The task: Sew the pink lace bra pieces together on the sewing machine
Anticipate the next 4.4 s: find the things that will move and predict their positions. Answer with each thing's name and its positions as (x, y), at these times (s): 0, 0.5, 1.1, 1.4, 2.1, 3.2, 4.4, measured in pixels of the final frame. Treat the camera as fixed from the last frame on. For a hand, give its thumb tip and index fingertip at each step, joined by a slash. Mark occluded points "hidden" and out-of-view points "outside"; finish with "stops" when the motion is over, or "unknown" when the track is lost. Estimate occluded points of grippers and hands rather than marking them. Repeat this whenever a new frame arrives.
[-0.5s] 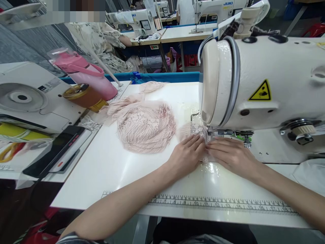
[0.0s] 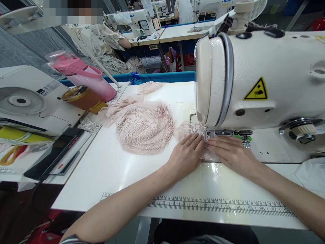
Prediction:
pink lace bra piece: (196, 138) (194, 137) (194, 133) (193, 132) stops
left hand: (201, 151)/(205, 141) (207, 154)/(209, 141) (205, 151)/(209, 139) (203, 151)/(208, 145) (204, 149)/(206, 147) (204, 154)/(208, 140) (206, 154)/(211, 145)
right hand: (215, 150)/(207, 148) (220, 147)/(210, 143) (220, 143)/(212, 140) (222, 145)/(210, 143) (212, 148)/(207, 149) (215, 147)/(209, 146) (222, 142)/(214, 141)

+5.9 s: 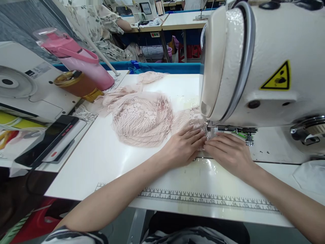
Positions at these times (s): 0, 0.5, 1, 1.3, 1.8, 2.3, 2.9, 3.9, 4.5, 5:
green thread snips: (243, 135) (243, 135) hidden hidden hidden hidden hidden hidden (232, 133) (233, 133)
left hand: (200, 149)/(207, 139) (201, 147)/(206, 136) (205, 148)/(207, 135) (205, 147)/(208, 135) (205, 145)/(209, 133) (202, 147)/(208, 139) (199, 143)/(204, 135) (204, 146)/(205, 133) (205, 146)/(204, 131) (191, 109)/(192, 103)
right hand: (213, 147)/(207, 149) (215, 145)/(207, 146) (217, 143)/(208, 143) (218, 141)/(210, 140) (216, 138)/(211, 136) (214, 148)/(210, 142) (211, 147)/(208, 138) (210, 145)/(209, 136) (231, 137)/(229, 135) (244, 139)/(242, 134)

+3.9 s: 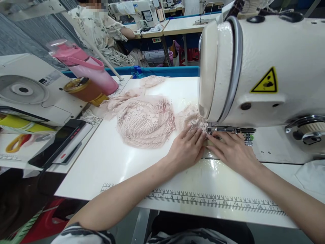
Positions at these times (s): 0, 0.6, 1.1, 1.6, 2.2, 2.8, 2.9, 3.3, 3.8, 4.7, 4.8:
pink lace bra piece: (192, 121) (194, 121) (198, 123) (193, 131) (188, 155) (190, 156) (190, 156) (189, 155) (189, 155) (194, 143) (194, 142)
green thread snips: hidden (233, 133) (235, 133) (239, 134) (242, 188) (201, 197) (201, 197) (214, 191) (249, 154) (250, 148) (250, 148)
left hand: (205, 146)/(206, 134) (205, 146)/(205, 132) (192, 111)/(193, 105) (182, 126)/(179, 127) (177, 211)/(180, 210) (182, 203)/(176, 212) (182, 204)/(176, 212) (160, 227)/(164, 225) outside (191, 159)/(203, 147) (192, 162)/(205, 152)
right hand: (210, 145)/(210, 137) (231, 138)/(230, 135) (245, 139)/(243, 134) (247, 141)/(245, 139) (254, 199)/(234, 179) (224, 204)/(197, 188) (224, 204)/(196, 187) (216, 198)/(209, 180) (244, 161)/(248, 146) (204, 147)/(205, 144) (201, 146)/(202, 142)

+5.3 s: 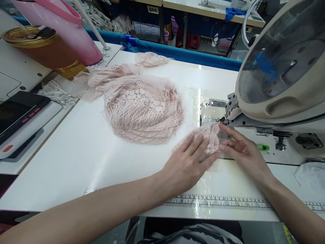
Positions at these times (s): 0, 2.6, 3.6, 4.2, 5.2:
pink lace bra piece: (206, 139) (206, 105) stops
pink lace bra piece: (144, 108) (155, 109) (153, 134) (216, 173) (209, 158)
green thread snips: (259, 147) (259, 147) (265, 157) (268, 145) (275, 145)
left hand: (202, 162)/(218, 152) (175, 113)/(179, 104) (176, 148)/(184, 145) (227, 191)/(226, 173) (221, 160)/(229, 146)
right hand: (221, 145)/(220, 126) outside/(320, 203) (265, 170)/(264, 151) (265, 152)/(255, 141) (275, 143)/(264, 137)

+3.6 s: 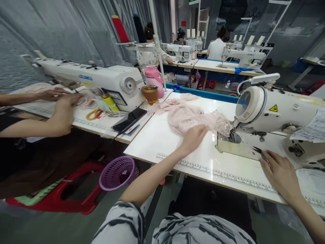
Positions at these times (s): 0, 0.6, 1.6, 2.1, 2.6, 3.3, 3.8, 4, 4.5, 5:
pink lace bra piece: (196, 127) (228, 157) (223, 150) (220, 148) (220, 144) (220, 143) (220, 143) (220, 142) (221, 139) (224, 135)
green thread snips: (262, 154) (263, 146) (269, 147) (272, 148) stops
left hand: (208, 130)/(209, 134) (234, 165)/(233, 157) (231, 150)/(236, 143) (229, 147)/(233, 140) (226, 142)/(231, 137) (227, 142)/(232, 137) (227, 142)/(231, 137) (228, 141)/(232, 136) (217, 145)/(220, 145) (225, 135)/(222, 141)
right hand: (262, 161)/(261, 151) (261, 150)/(253, 143) (267, 144)/(260, 142) (244, 146)/(235, 143) (243, 144)/(234, 139) (245, 144)/(235, 138) (246, 145)/(234, 138) (246, 144)/(235, 138) (238, 145)/(231, 144) (237, 146)/(234, 142)

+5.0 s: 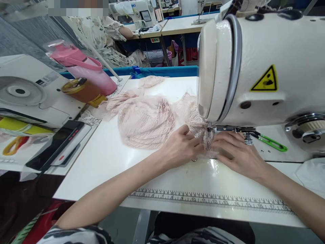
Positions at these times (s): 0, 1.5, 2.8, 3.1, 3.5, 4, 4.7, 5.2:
left hand: (196, 140)/(193, 149) (195, 145)/(208, 136) (203, 152)/(211, 137) (199, 152)/(209, 140) (196, 149)/(206, 138) (195, 151)/(205, 136) (202, 154)/(206, 136) (202, 154)/(208, 136)
right hand: (217, 152)/(212, 146) (212, 148)/(204, 149) (223, 144)/(212, 140) (221, 145)/(211, 142) (214, 146)/(207, 145) (214, 147)/(206, 148) (220, 144)/(211, 143) (221, 143)/(212, 140)

